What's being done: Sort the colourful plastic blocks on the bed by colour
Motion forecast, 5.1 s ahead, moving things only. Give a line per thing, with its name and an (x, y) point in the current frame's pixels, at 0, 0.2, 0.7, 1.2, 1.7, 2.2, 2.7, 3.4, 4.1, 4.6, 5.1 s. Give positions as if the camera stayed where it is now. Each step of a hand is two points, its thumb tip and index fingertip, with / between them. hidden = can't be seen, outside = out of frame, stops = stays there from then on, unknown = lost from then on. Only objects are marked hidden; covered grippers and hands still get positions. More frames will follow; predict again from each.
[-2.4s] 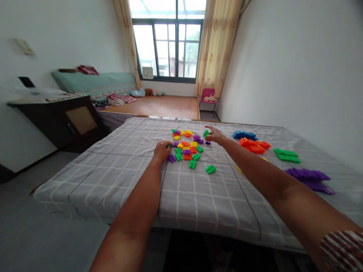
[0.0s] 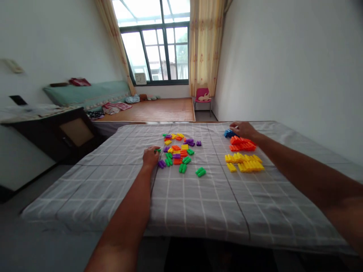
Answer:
green plastic block: (164, 136) (164, 136) (164, 136) (164, 136) (167, 135) (191, 134) (214, 162) (271, 138) (270, 144) hidden hidden
left hand: (157, 152)/(161, 148) (159, 151)/(163, 147) (158, 152)/(163, 148) (158, 152)/(163, 149) (159, 146)/(159, 141) (153, 146)/(155, 144) (152, 150)/(154, 147) (151, 149)/(152, 147) (154, 150)/(155, 149) (154, 152)/(157, 149) (156, 152)/(159, 150)
right hand: (232, 129)/(231, 128) (196, 137)/(194, 134) (165, 140)/(165, 137) (174, 139)/(171, 136) (168, 137)/(165, 135) (191, 133)/(194, 131) (213, 158)/(212, 155) (273, 142)/(265, 135) (269, 139)/(261, 134) (191, 162)/(184, 160) (196, 170)/(188, 170)

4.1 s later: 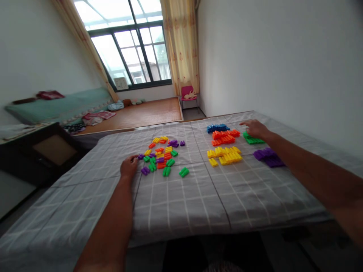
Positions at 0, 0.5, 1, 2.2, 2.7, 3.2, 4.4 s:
pair of green plastic blocks: (168, 168) (168, 168) (168, 174) (206, 141) (251, 135) (249, 135) hidden
green plastic block: (174, 153) (174, 153) (174, 153) (174, 153) (174, 153) (174, 153) (183, 163)
right hand: (245, 130)/(238, 126) (174, 165)/(167, 165) (178, 173)/(170, 174) (206, 147)/(205, 141) (252, 139)/(259, 138) (246, 136)/(258, 133) (187, 165)/(181, 161)

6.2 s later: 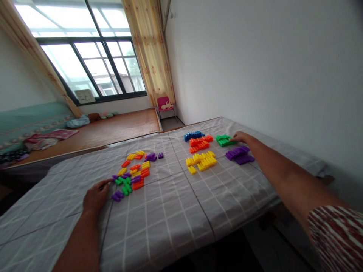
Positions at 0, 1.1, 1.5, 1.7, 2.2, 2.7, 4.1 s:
green plastic block: (126, 190) (126, 190) (126, 190) (126, 190) (126, 190) (137, 188) (126, 196)
green plastic block: (119, 181) (119, 181) (126, 179) (130, 177) stops
right hand: (227, 141)/(233, 141) (137, 177)/(132, 181) (127, 183)/(125, 186) (137, 176)/(135, 177) (138, 181)/(133, 186) (145, 182)/(142, 183) (134, 196)/(131, 191)

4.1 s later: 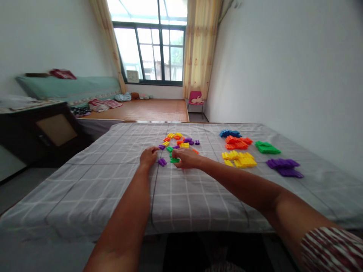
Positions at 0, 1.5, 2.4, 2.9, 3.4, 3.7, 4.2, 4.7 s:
green plastic block: (172, 155) (172, 155) (172, 154) (168, 150) (172, 153) (178, 152) (237, 150) (274, 142)
green plastic block: (170, 149) (170, 149) (169, 148) (169, 148) (171, 152) (180, 150) (240, 150) (252, 143)
left hand: (155, 153)/(159, 149) (156, 150)/(158, 148) (174, 158)/(176, 154) (170, 154)/(169, 147) (174, 157)/(174, 153) (183, 154)/(182, 151) (248, 154)/(239, 150) (255, 146)/(258, 145)
right hand: (177, 164)/(174, 159) (246, 148)/(244, 150) (213, 171)/(210, 172) (215, 171)/(211, 171) (216, 170)/(212, 171) (216, 167)/(210, 165) (243, 154)/(241, 149) (280, 146)/(274, 141)

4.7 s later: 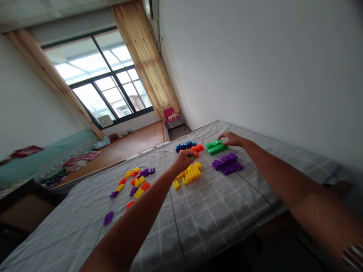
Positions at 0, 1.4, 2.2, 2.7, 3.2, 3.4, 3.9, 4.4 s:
yellow plastic block: (140, 181) (140, 181) (140, 181) (142, 185) (158, 170) (184, 156) (180, 182) hidden
left hand: (192, 159)/(196, 157) (170, 166)/(173, 162) (129, 196)/(133, 190) (129, 196)/(134, 191) (117, 194)/(124, 188) (106, 195)/(112, 188) (107, 201)/(111, 194) (110, 200)/(115, 193)
right hand: (224, 144)/(219, 141) (231, 141)/(229, 141) (157, 181)/(154, 180) (144, 189)/(142, 182) (156, 174)/(159, 168) (180, 161)/(188, 159) (173, 186)/(182, 176) (147, 194)/(144, 192)

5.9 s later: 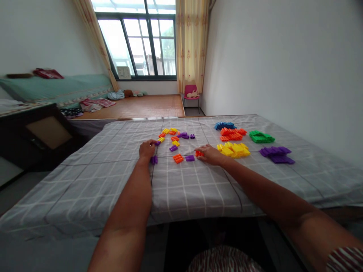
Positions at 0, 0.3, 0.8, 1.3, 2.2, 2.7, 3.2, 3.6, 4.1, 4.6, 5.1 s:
orange plastic block: (199, 153) (208, 161) (210, 156) hidden hidden hidden hidden hidden hidden hidden hidden
orange plastic block: (178, 159) (178, 159) (178, 159) (178, 159) (178, 159) (233, 132) hidden hidden hidden hidden hidden
bunch of yellow, orange and purple blocks: (173, 137) (173, 137) (173, 137) (173, 137) (173, 137) (173, 137) (173, 137) (173, 137) (178, 141) (182, 146) (188, 151)
left hand: (153, 145)/(157, 142) (153, 144)/(157, 142) (154, 144)/(157, 142) (153, 145)/(156, 142) (153, 144)/(157, 143) (154, 144)/(157, 142) (154, 143)/(155, 138) (160, 140)/(162, 140) (155, 144)/(159, 139) (163, 143)/(165, 142) (176, 144)/(179, 148)
right hand: (198, 158)/(195, 152) (202, 157)/(207, 154) (214, 157)/(207, 154) unknown

